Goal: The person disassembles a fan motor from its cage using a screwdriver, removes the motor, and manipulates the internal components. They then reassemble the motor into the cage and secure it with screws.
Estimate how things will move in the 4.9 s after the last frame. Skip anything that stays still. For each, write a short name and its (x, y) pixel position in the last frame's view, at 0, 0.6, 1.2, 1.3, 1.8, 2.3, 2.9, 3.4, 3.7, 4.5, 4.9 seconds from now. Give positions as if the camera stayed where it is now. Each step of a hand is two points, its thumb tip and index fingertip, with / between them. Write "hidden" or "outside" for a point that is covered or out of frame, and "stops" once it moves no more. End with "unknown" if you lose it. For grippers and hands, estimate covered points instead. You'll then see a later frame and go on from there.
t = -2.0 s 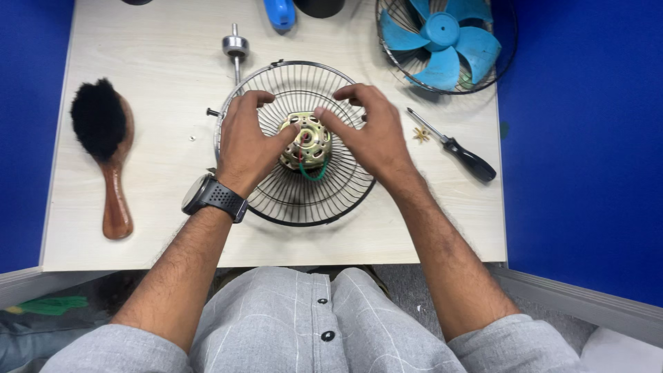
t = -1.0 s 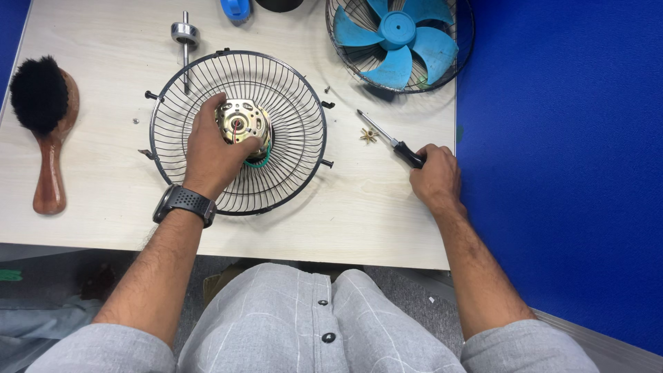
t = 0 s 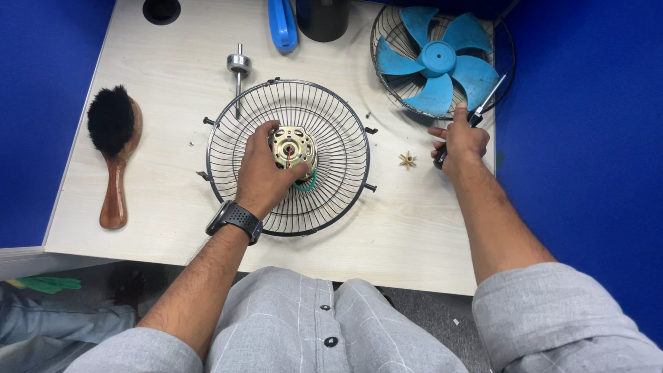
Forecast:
black-handled screwdriver: (471, 121) (464, 129) (471, 129) (480, 127) (479, 122) (459, 129) (370, 113) (324, 123) (327, 120) (328, 124) (333, 125)
brass-colored fan motor: (293, 151) (300, 146) (305, 146) (306, 147) (328, 173) stops
blue fan blade: (438, 58) (420, 47) (419, 60) (435, 63) (440, 71) (435, 92) stops
shallow wire fan guard: (442, 62) (423, 58) (428, 64) (440, 68) (448, 76) (455, 97) stops
left hand: (307, 168)/(274, 123) (310, 167)/(279, 121) (310, 168)/(275, 121) (315, 171)/(273, 121) (283, 160)/(268, 146) (289, 181)/(279, 166) (301, 152)/(291, 145) (301, 149)/(308, 146) (301, 154)/(311, 146) stops
right hand: (460, 106)/(448, 127) (437, 131)/(431, 135) (441, 135)/(440, 138) (452, 134)/(448, 135) (459, 119)/(452, 125) (439, 139)/(443, 134) (378, 105)/(405, 81) (323, 109)/(330, 60) (328, 109)/(331, 57) (337, 110)/(320, 60) (318, 101)/(362, 87)

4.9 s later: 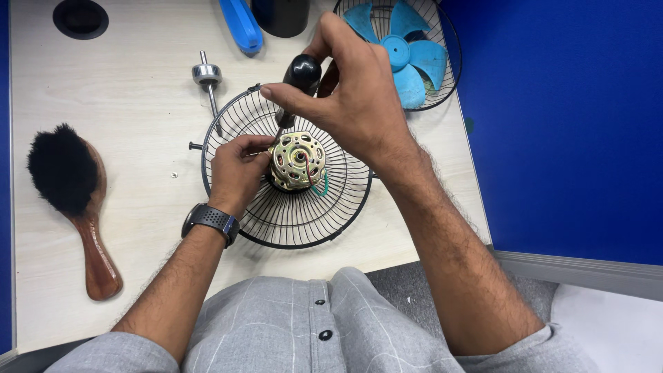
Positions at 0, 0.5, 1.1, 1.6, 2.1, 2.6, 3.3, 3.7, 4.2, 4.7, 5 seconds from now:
black-handled screwdriver: (289, 110) (314, 79) (411, 110) (401, 124) (384, 137) (383, 134) (361, 155) (368, 199) (362, 202) (374, 212) (371, 208)
brass-colored fan motor: (298, 161) (298, 161) (298, 161) (298, 161) (298, 161) (298, 161) (298, 161) (298, 161) (238, 180) (395, 219) (395, 219)
wire fan cage with clips and pegs: (287, 166) (287, 166) (287, 166) (287, 166) (287, 166) (287, 166) (287, 166) (258, 189) (227, 190) (378, 217) (378, 217)
left hand: (268, 155)/(273, 143) (229, 139)/(226, 124) (172, 165)/(166, 162) (232, 112)/(233, 104) (349, 145)/(347, 134) (359, 167)/(349, 159) (224, 187)/(183, 181) (209, 205)/(197, 199) (210, 218)/(210, 215) (237, 212)/(229, 218) (260, 228)/(260, 228)
right hand: (269, 92)/(311, 71) (327, 54)/(338, 55) (443, 63)/(429, 76) (366, 127)/(378, 124) (365, 153)/(369, 146) (380, 148)/(386, 146) (355, 172)/(363, 162) (336, 193)/(346, 196) (336, 183)/(345, 180) (345, 191)/(355, 198) (343, 193)/(352, 194)

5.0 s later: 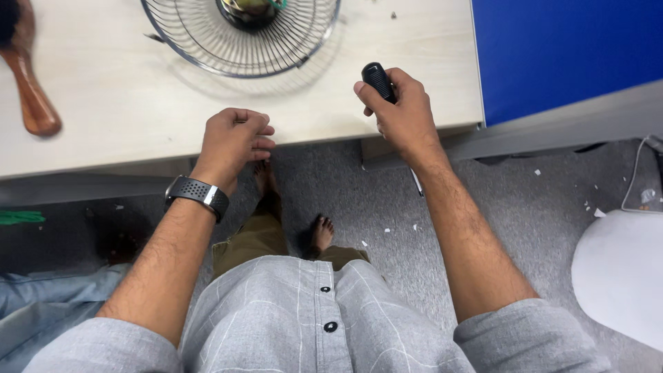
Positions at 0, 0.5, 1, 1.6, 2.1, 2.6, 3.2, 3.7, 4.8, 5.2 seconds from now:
black-handled screwdriver: (388, 109) (406, 126) (408, 134) (425, 116) (429, 108) (425, 101) (369, 101) (378, 76) (463, 70) (427, 64)
brass-colored fan motor: (250, 10) (250, 10) (250, 10) (250, 10) (250, 10) (250, 10) (250, 10) (250, 10) (341, 84) (331, 85)
silver rotor with shaft: outside outside outside outside outside outside outside (267, 4) (556, 56) (581, 123)
left hand: (263, 118)/(263, 119) (342, 182)/(334, 197) (354, 174)/(345, 188) (287, 81)/(285, 101) outside outside outside outside (315, 87)/(319, 38) (299, 60)/(305, 47)
right hand: (360, 87)/(369, 91) (380, 131)/(395, 148) (382, 137)/(396, 156) (396, 128)/(411, 137) (399, 120)/(408, 122) (397, 115)/(407, 114) (342, 124)/(347, 105) (342, 96)/(357, 86) outside (384, 32)/(401, 12)

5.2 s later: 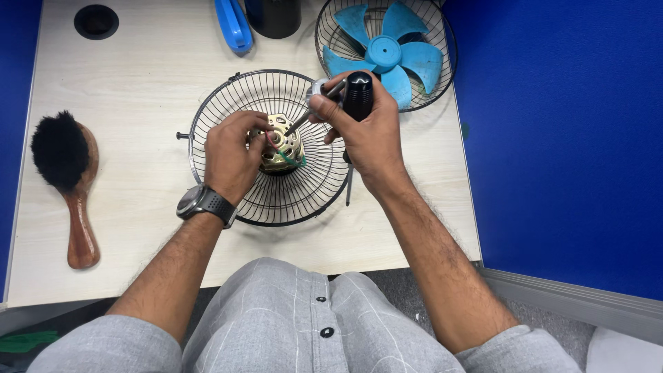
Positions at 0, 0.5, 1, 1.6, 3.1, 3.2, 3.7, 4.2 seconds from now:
black-handled screwdriver: (354, 124) (335, 122) (329, 118) (373, 133) (374, 125) (373, 126) (372, 129) (366, 152)
brass-colored fan motor: (280, 143) (280, 147) (280, 147) (282, 140) (269, 116) (271, 116) (269, 110) (283, 108)
silver rotor with shaft: (322, 97) (292, 108) (285, 108) (350, 101) (356, 67) (351, 72) (347, 85) (344, 103)
left hand: (266, 133)/(270, 124) (267, 134)/(272, 127) (269, 136)/(272, 128) (290, 179)/(267, 102) (230, 99)/(279, 103) (232, 98)/(281, 103) (213, 87)/(273, 90) (247, 86)/(282, 90)
right hand: (314, 103)/(329, 91) (292, 116)/(305, 103) (285, 123)/(301, 99) (341, 97)/(362, 93) (371, 72)/(373, 56) (364, 74)/(369, 59) (348, 90)/(359, 72) (352, 88)/(349, 104)

